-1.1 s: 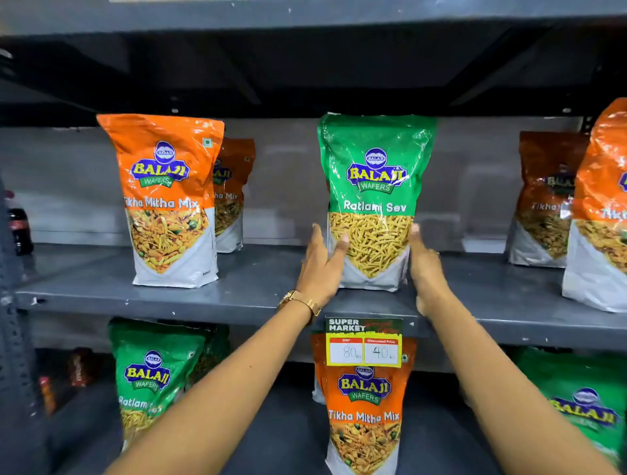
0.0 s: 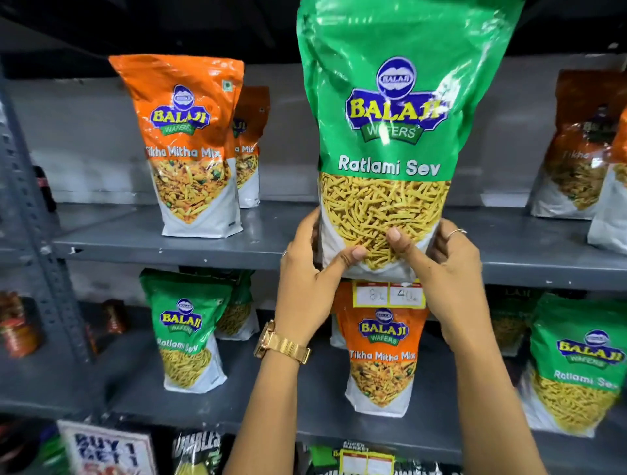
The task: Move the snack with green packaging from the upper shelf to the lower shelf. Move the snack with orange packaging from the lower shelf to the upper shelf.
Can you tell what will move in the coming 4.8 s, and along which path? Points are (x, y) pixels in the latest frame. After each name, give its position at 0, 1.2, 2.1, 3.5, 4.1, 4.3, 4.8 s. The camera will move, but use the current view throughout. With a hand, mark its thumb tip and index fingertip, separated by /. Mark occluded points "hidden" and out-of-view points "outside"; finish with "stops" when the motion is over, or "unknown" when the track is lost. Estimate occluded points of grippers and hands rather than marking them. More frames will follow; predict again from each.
green Balaji Ratlami Sev bag: (392, 137) (290, 345) (297, 325) stops
orange Balaji Tikha Mitha Mix bag: (382, 347) (382, 347) (382, 347) (490, 434) (576, 185) (510, 132) (406, 145)
left hand: (367, 245)/(330, 204) (287, 408)/(267, 379) (302, 398)/(284, 388) outside/(421, 454) (505, 309)/(472, 252) (454, 236)/(424, 195) (382, 212)/(369, 188)
right hand: (390, 232)/(400, 219) (294, 405)/(316, 378) (334, 393)/(342, 381) outside (586, 315)/(605, 277) (522, 235)/(526, 212) (426, 202)/(429, 187)

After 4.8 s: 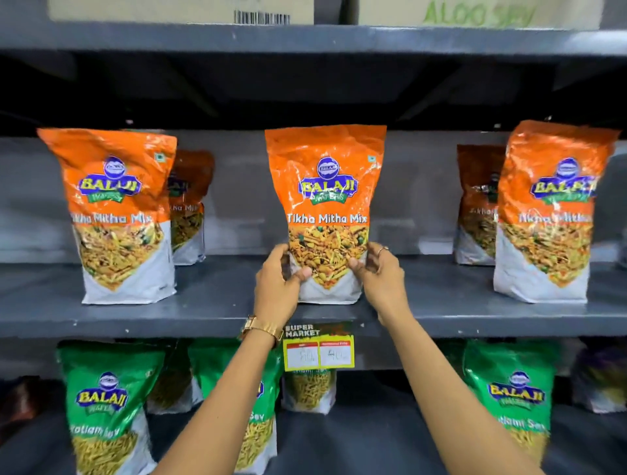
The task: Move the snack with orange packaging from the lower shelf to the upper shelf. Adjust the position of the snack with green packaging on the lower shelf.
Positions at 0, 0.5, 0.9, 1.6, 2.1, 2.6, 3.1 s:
green Balaji Ratlami Sev bag: (250, 406) (250, 406) (250, 406) (250, 406) (268, 394) (321, 398) (313, 401)
orange Balaji Tikha Mitha Mix bag: (328, 211) (325, 213) (325, 212) (318, 239) stops
left hand: (310, 272)/(298, 249) (324, 289)/(300, 251) (327, 289)/(293, 242) (221, 412)/(194, 399) (254, 448)/(241, 428) (302, 455)/(290, 432) outside/(280, 468)
right hand: (350, 261)/(353, 246) (334, 277)/(350, 249) (336, 276)/(351, 246) (281, 423)/(286, 409) (275, 426)/(287, 420) (332, 440)/(344, 430) (322, 442)/(335, 431)

